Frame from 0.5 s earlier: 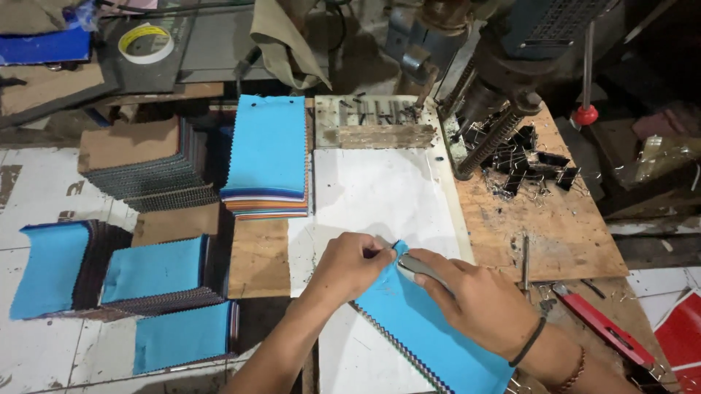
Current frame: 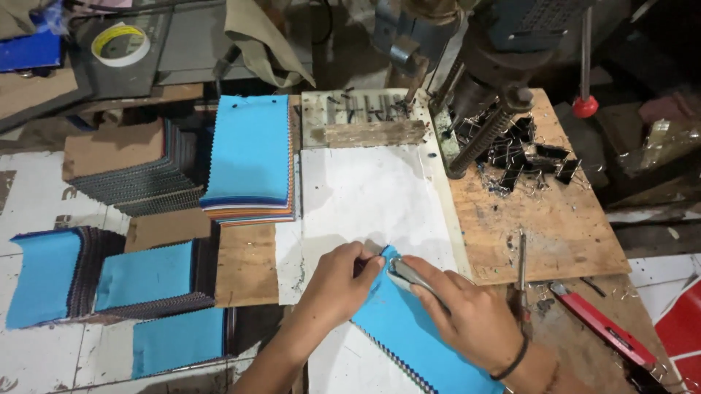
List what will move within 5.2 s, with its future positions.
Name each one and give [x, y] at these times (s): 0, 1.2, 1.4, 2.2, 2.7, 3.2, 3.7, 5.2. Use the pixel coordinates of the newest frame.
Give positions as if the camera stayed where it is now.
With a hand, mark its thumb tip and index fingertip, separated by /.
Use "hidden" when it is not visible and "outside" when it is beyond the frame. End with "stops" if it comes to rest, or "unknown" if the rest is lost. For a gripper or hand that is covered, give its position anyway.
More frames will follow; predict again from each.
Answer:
blue-topped fabric swatch stack with binder clip: [418, 334] outside outside outside [428, 349] [420, 320] [418, 315] [411, 302]
gray and white stapler: [418, 281] [552, 266] [568, 298] [582, 338] stops
left hand: [381, 259]/[370, 277] [412, 245]/[426, 234] [515, 270]/[525, 251] [351, 330]/[352, 271] [359, 363]/[358, 298] outside/[400, 368] outside/[401, 385] [374, 354]/[374, 360]
right hand: [421, 296]/[407, 258] [543, 259]/[539, 240] [561, 281]/[560, 256] [503, 328]/[484, 265] [492, 331]/[489, 268] [488, 392]/[467, 356] outside/[460, 375] [431, 238]/[441, 242]

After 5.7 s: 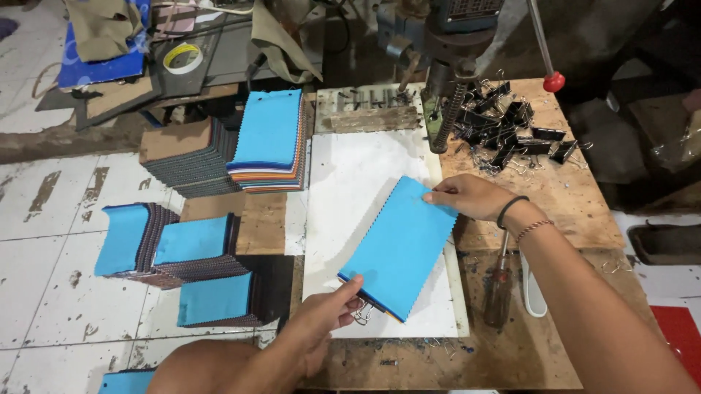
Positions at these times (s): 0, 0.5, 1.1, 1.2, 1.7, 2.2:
blue-topped fabric swatch stack with binder clip: [399, 247] [398, 247] [404, 230] [402, 230] [402, 196] [389, 158]
left hand: [361, 276]/[362, 297] [356, 266]/[332, 269] [349, 221]/[319, 226] [350, 219]/[321, 225] [348, 170]/[334, 173] [343, 135]/[335, 141]
right hand: [423, 196]/[437, 209] [425, 197]/[434, 206] [443, 194]/[455, 192] [443, 192]/[457, 193] [452, 175]/[461, 186] [451, 145]/[448, 146]

